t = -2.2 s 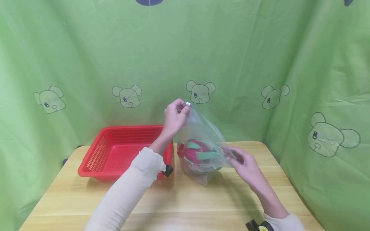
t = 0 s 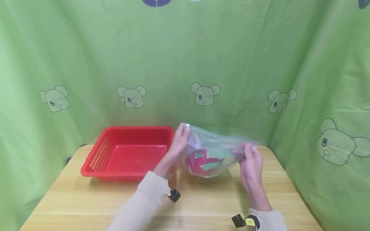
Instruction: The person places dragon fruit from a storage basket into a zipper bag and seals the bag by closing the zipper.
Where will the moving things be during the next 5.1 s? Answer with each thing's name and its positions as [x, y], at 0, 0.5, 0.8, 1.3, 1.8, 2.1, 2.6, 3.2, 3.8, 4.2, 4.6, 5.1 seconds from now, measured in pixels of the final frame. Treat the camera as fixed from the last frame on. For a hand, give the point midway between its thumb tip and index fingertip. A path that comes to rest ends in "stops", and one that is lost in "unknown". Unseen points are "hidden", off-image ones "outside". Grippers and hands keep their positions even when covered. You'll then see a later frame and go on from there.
clear zipper bag with koala print: [213, 151] [211, 165] [211, 168] [208, 168] [204, 161] [204, 158] [202, 153] [204, 153] [204, 157] [204, 159] [203, 161] [203, 158]
pink dragon fruit: [204, 162] [203, 172] [203, 178] [201, 173] [201, 165] [201, 161] [198, 157] [199, 156] [196, 157] stops
left hand: [199, 127] [199, 144] [198, 151] [197, 154] [199, 154] [197, 153] [196, 146] [198, 157] [197, 177] [198, 178] [200, 174] [195, 173]
right hand: [252, 144] [243, 152] [240, 157] [237, 163] [231, 165] [228, 161] [226, 152] [234, 155] [245, 162] [245, 170] [236, 172] [236, 169]

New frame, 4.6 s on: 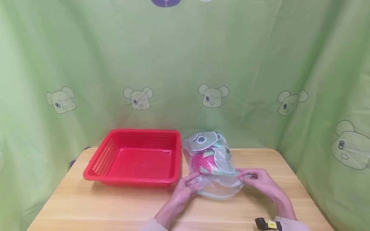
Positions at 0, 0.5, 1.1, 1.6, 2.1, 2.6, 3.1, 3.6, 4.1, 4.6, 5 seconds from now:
left hand: [208, 178] [203, 177] [199, 186] stops
right hand: [246, 176] [246, 173] [252, 183] [257, 184] [256, 166] [221, 200] [211, 199] [208, 192] [202, 190] [200, 190] [199, 191]

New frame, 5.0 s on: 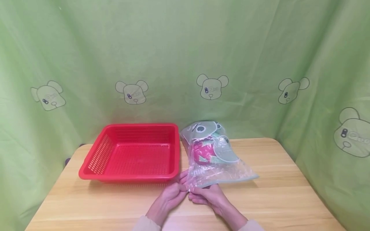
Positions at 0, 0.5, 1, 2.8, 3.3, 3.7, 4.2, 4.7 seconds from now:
right hand: [201, 185] [201, 186] [207, 186] [226, 187] [237, 182] [244, 179] [249, 180] [253, 181]

